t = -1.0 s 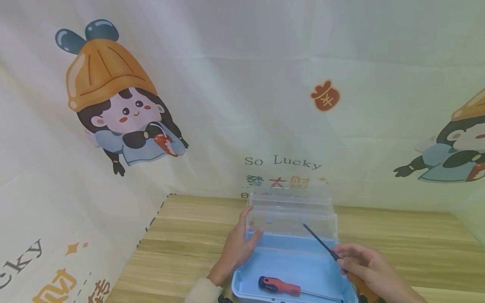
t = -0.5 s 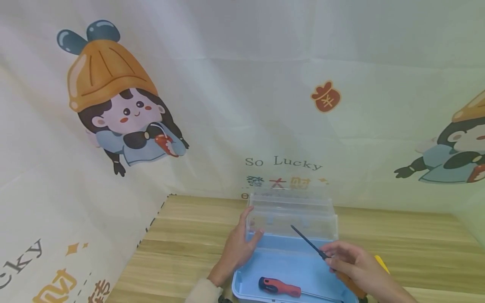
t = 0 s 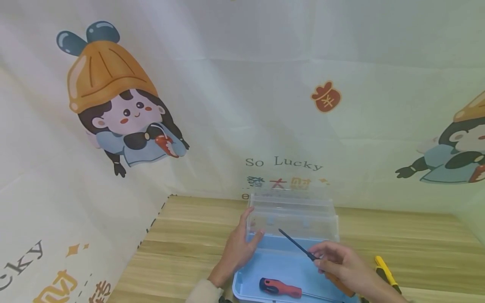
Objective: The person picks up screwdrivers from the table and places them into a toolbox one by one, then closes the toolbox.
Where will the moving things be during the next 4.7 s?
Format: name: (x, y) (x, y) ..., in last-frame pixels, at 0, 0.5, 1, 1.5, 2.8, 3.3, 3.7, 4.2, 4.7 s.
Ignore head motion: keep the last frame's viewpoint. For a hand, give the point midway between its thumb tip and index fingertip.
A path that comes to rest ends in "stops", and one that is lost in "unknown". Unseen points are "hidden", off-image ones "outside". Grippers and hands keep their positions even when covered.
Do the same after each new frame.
orange-handled screwdriver: (317, 261) (310, 267) (307, 272) (304, 279) (302, 288) (302, 288) (302, 289) (306, 299) (309, 301)
right hand: (300, 249) (295, 255) (292, 262) (290, 269) (289, 277) stops

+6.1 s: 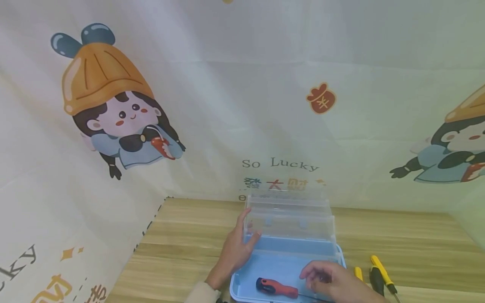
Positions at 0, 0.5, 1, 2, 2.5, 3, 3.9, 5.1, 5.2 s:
right hand: (295, 272) (303, 267) (319, 260) (350, 254) (358, 256) (363, 261) (365, 272) (361, 277) (362, 277)

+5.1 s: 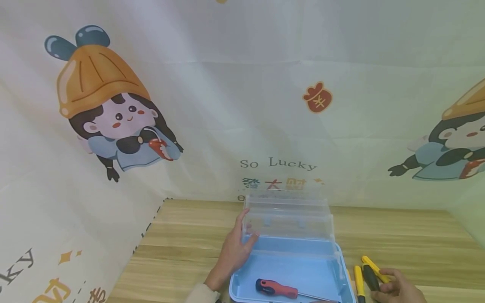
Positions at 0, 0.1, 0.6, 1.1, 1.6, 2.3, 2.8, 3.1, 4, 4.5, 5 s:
black screwdriver with yellow cap: (374, 286) (374, 286) (375, 285) (377, 282) (377, 275) (376, 272) (371, 269) (368, 266) (361, 255) (355, 249) (342, 246)
right hand: (361, 275) (361, 275) (363, 274) (364, 271) (366, 261) (362, 258) (356, 256) (350, 253) (345, 244) (337, 238) (327, 235)

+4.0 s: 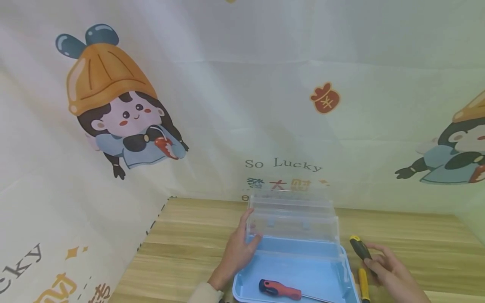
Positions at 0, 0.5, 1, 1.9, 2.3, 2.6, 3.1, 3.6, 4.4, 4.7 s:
black screwdriver with yellow cap: (367, 258) (360, 252) (348, 248) (333, 245) (325, 245) (319, 245) (311, 248) (303, 253) (293, 272) (291, 276)
right hand: (350, 246) (342, 240) (332, 237) (317, 234) (309, 233) (303, 234) (296, 236) (289, 242) (277, 259) (276, 263)

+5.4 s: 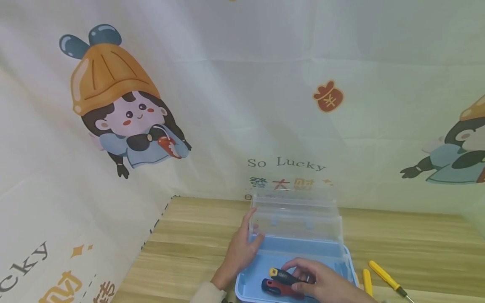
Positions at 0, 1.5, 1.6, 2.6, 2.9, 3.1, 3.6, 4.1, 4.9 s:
black screwdriver with yellow cap: (293, 282) (293, 288) (293, 288) (292, 295) stops
right hand: (278, 268) (278, 274) (278, 274) (279, 278) (280, 280) (280, 280) (280, 278) (281, 277) (294, 270)

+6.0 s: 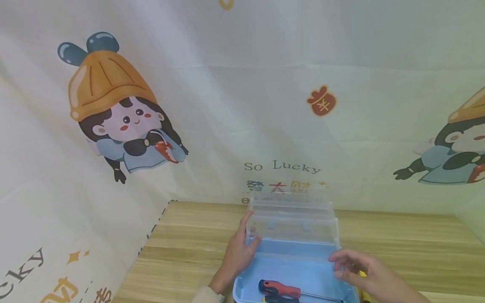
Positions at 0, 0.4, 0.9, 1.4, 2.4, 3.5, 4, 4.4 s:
right hand: (320, 257) (334, 252) (348, 248) (358, 247) (365, 252) (365, 265) stops

